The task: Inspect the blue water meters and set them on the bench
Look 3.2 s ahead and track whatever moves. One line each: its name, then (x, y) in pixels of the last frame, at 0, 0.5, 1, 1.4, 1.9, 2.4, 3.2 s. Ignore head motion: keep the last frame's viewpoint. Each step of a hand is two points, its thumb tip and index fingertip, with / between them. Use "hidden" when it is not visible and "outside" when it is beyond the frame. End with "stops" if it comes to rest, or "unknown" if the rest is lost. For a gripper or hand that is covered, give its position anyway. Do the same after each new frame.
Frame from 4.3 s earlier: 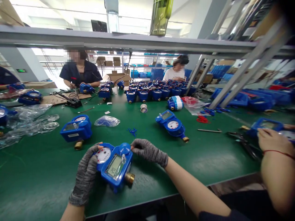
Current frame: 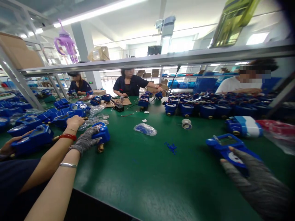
blue water meter: (232, 153) (248, 157) (195, 177) (157, 177) stops
right hand: (225, 162)/(233, 147) (247, 157)/(240, 150) (209, 194)/(199, 168) (181, 153)/(179, 150) (179, 154)/(180, 155) (179, 154)/(181, 156) (170, 176)/(168, 175)

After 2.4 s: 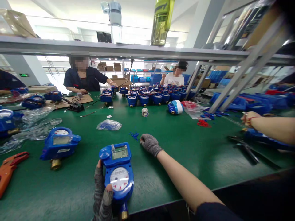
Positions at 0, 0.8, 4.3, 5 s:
blue water meter: (118, 171) (117, 172) (112, 171) (114, 173)
left hand: (108, 179)/(100, 160) (108, 180)/(100, 163) (25, 148)/(49, 149) (98, 174)/(96, 161)
right hand: (140, 139)/(141, 140) (129, 165)/(128, 164) (101, 191)/(106, 182) (114, 177)/(109, 170)

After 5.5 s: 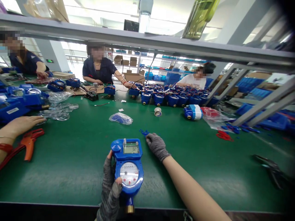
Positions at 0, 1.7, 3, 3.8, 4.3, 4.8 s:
blue water meter: (128, 166) (127, 166) (128, 166) (123, 161) (122, 162) (122, 167)
left hand: (118, 175)/(111, 154) (119, 173)/(111, 152) (118, 171)/(112, 152) (110, 157)/(112, 148) (110, 150)/(112, 143) (113, 148)/(115, 142)
right hand: (148, 139)/(146, 138) (141, 147)/(139, 148) (137, 148)/(136, 148) (146, 130)/(144, 129) (139, 126)/(141, 127) (146, 152)/(145, 152)

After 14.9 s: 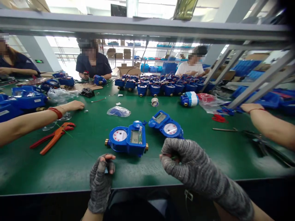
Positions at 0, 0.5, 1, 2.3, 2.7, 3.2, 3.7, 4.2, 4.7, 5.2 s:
thin green sealing wire: (154, 150) (147, 151) (146, 150) (142, 145) (144, 145) (147, 146) (145, 191) (145, 167) (151, 166) (150, 165)
small light-blue meter seal: hidden (106, 170) (106, 170) hidden hidden hidden hidden (157, 179) (154, 180) (154, 180)
left hand: (104, 159)/(111, 156) (101, 158)/(111, 157) (102, 158)/(112, 157) (110, 159)/(114, 157) (132, 166)/(130, 157) (139, 175)/(136, 186) (139, 180)/(141, 176) (144, 178)/(142, 176) stops
right hand: (165, 156)/(167, 163) (157, 153)/(159, 159) (156, 153)/(157, 159) (149, 146)/(151, 152) (144, 153)/(145, 158) (147, 160)/(143, 158) (156, 174)/(152, 170) (156, 181)/(154, 173) (154, 184)/(151, 174) (154, 184)/(151, 175)

